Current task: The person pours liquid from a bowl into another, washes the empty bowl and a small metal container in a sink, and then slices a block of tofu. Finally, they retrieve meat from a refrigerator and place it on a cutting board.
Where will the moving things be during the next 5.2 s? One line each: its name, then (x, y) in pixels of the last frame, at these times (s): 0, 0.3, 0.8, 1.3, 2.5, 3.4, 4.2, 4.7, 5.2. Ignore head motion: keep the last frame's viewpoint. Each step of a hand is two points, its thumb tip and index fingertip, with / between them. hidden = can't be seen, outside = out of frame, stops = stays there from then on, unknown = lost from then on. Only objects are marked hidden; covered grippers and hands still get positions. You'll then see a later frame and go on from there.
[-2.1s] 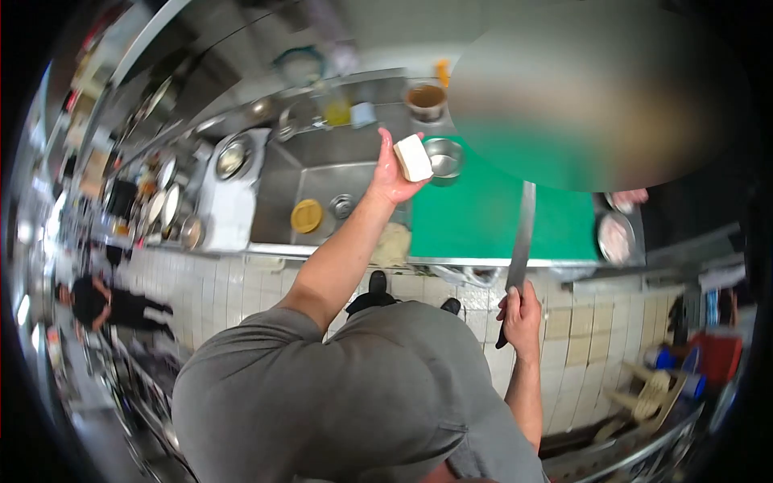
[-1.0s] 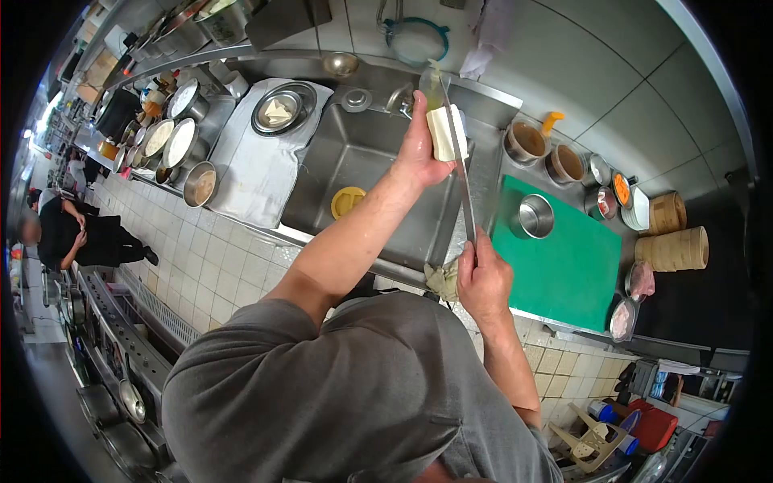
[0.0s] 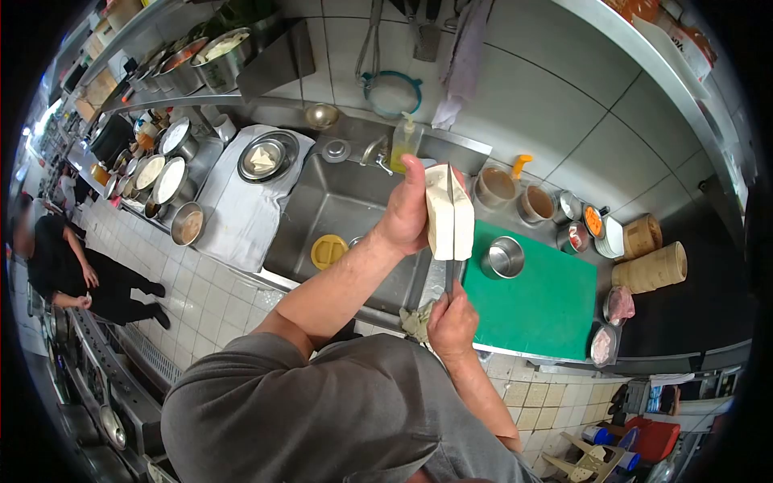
white tofu block: (449, 214) (450, 214) (458, 211) (432, 236) (417, 223) (401, 237) (386, 174) (378, 169) (392, 175)
black-handled chef's knife: (451, 261) (450, 264) (453, 264) (437, 276) (436, 256) (418, 260) (431, 225) (408, 193) (408, 193)
left hand: (393, 153)/(460, 188) (403, 154)/(460, 189) (426, 169)/(470, 189) (395, 209)/(437, 214) (389, 176)/(446, 201) (372, 203)/(422, 208) (359, 163)/(382, 151) (351, 157)/(379, 138) (365, 165)/(392, 144)
right hand: (443, 296)/(453, 280) (443, 292)/(454, 276) (456, 293)/(462, 286) (445, 296)/(440, 297) (440, 293)/(446, 285) (438, 298)/(443, 293) (433, 270)/(442, 266) (407, 242)/(416, 235) (408, 240)/(416, 232)

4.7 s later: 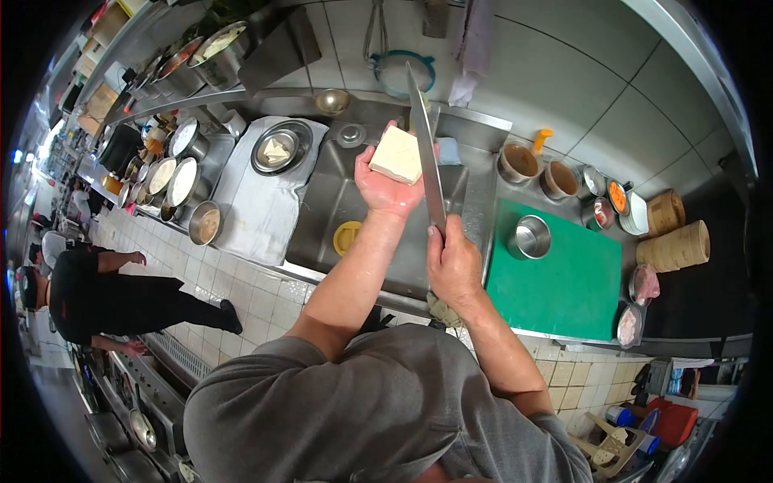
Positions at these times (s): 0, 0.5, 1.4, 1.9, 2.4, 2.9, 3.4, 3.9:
white tofu block: (397, 155) (412, 160) (440, 185) (460, 222) (505, 223) (551, 225) (545, 223) (555, 237)
black-handled chef's knife: (431, 179) (432, 179) (442, 202) (521, 246) (575, 290) stops
left hand: (367, 143)/(396, 121) (383, 151)/(410, 127) (416, 171)/(429, 153) (447, 196)/(465, 197) (497, 196)/(511, 202) (545, 195)/(558, 203) (554, 217)/(552, 202) (555, 249)/(559, 230)
right hand: (433, 229)/(442, 222) (433, 228)/(442, 219) (446, 232)/(453, 228) (526, 271)/(533, 260) (572, 313)/(582, 307) (575, 268)/(582, 256) (578, 253)/(578, 243) (580, 321)/(578, 317)

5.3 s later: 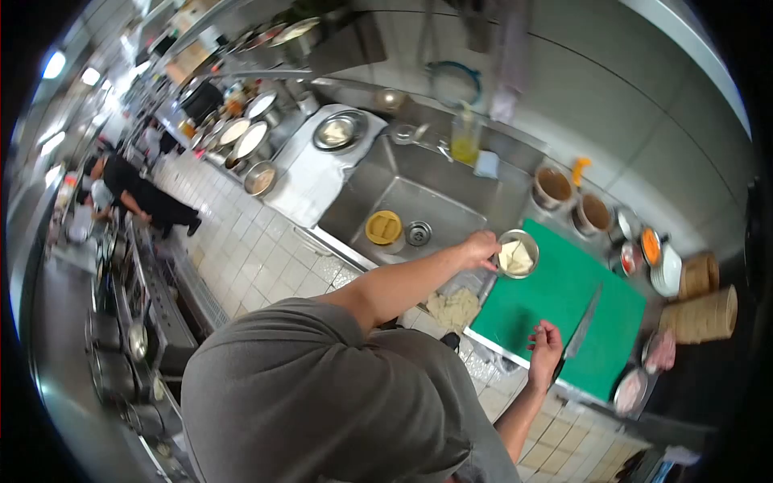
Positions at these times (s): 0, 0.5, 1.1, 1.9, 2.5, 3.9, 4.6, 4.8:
white tofu block: (516, 256) (320, 207) (271, 191) (297, 162) (279, 173) (197, 82) hidden hidden
small steel container: (516, 255) (323, 208) (275, 192) (301, 159) (281, 172) (196, 88) (245, 22) (256, 19)
white tofu triangles: (335, 132) (335, 132) (330, 134) (290, 147) (280, 165) (199, 76) hidden hidden
single white tofu triangle: hidden hidden hidden (304, 117) (326, 127) hidden hidden hidden
left hand: (499, 246)/(498, 244) (308, 210)/(309, 211) (260, 194)/(266, 190) (291, 161)/(290, 162) (270, 175)/(268, 177) (189, 86)/(195, 82) (233, 13)/(239, 12) (247, 15)/(252, 14)
right hand: (540, 323)/(540, 319) (332, 169)/(333, 149) (327, 134)/(325, 130) (291, 143)/(290, 138) (329, 127)/(331, 126) (255, 127)/(258, 121) (291, 207)/(295, 206) (293, 228)/(301, 229)

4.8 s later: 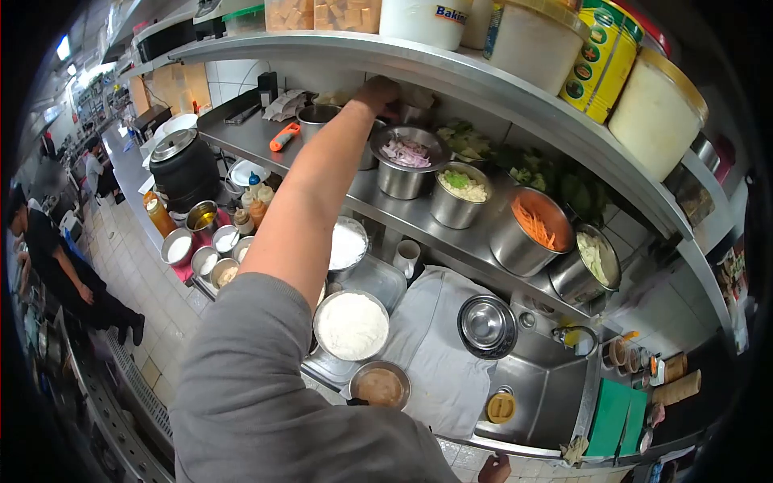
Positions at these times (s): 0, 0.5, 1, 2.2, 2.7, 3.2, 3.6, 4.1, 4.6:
shallow steel bowl of pale meat: hidden hidden (645, 441) (645, 441) (645, 441) (645, 441) (646, 442) (646, 463) (649, 472)
refrigerator door: hidden hidden (653, 457) (653, 457) (653, 457) (653, 457) (680, 441) (675, 444) (664, 475)
left hand: (402, 83)/(400, 82) (387, 105)/(379, 99) (323, 108)/(321, 100) (634, 458)/(631, 459) (640, 466)/(636, 467) (643, 443)/(638, 446) (645, 444)/(644, 444) (643, 469)/(642, 466) (648, 474)/(647, 473)
right hand: (490, 454)/(496, 451) (502, 459)/(506, 458) outside outside outside unknown

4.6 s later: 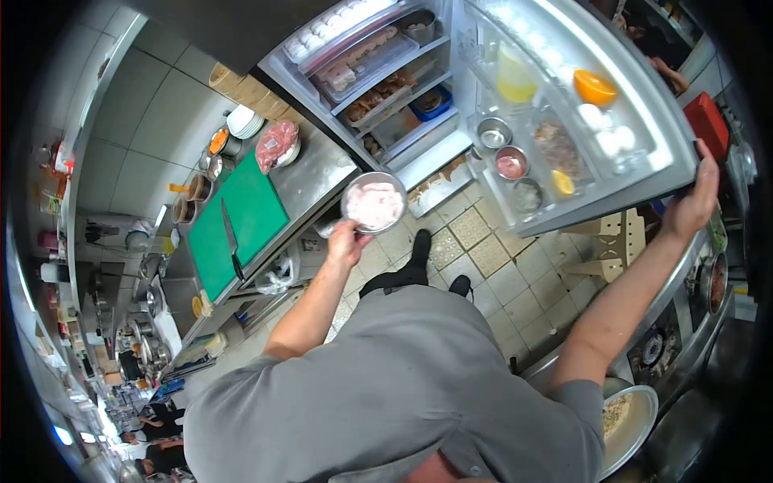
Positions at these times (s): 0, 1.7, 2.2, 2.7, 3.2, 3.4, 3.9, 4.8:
shallow steel bowl of pale meat: (373, 202) hidden hidden (394, 126) (394, 126) (394, 126) (394, 126) hidden
steel bowl with white contents: (493, 133) (493, 133) (493, 133) (493, 133) (525, 113) (502, 110) (290, 260) (242, 215)
steel bowl of red meat: (511, 163) (511, 163) (511, 163) (511, 163) (511, 163) (511, 163) (499, 145) (292, 227)

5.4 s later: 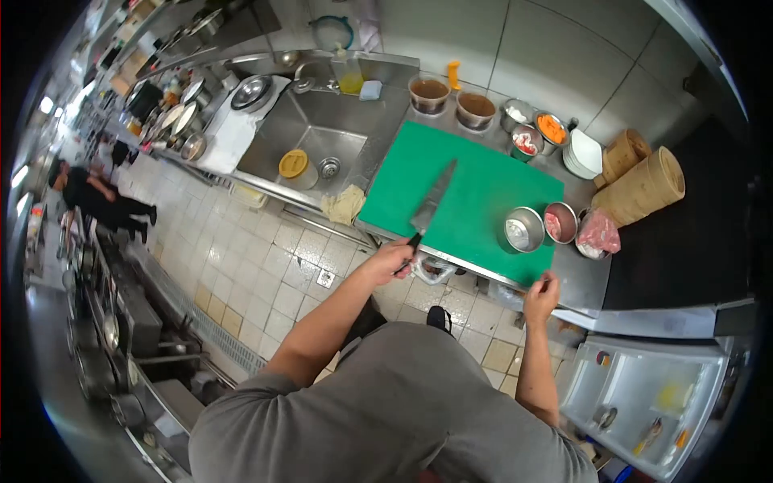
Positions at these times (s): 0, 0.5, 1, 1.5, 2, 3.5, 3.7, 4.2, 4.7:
black-handled chef's knife: (428, 210) (285, 164) (281, 169) (289, 163) (288, 175) (315, 113) (317, 104) (308, 92) (332, 139)
plastic-lined trash bin: (432, 268) (432, 268) (429, 271) (422, 278) (408, 285) stops
left hand: (410, 253)/(417, 246) (283, 211)/(291, 198) (277, 218)/(284, 206) (281, 210)/(290, 199) (282, 193)/(291, 187) (303, 92)/(306, 85) (312, 105)/(318, 100) (314, 110)/(318, 110) (339, 112)/(333, 92)
right hand: (540, 278)/(544, 269) (427, 290)/(433, 297) (423, 266)/(435, 272) (427, 283)/(428, 282) (427, 335)/(428, 342) (299, 95)/(307, 93) (306, 91)/(316, 92) (297, 78)/(302, 76) (318, 129)/(325, 121)

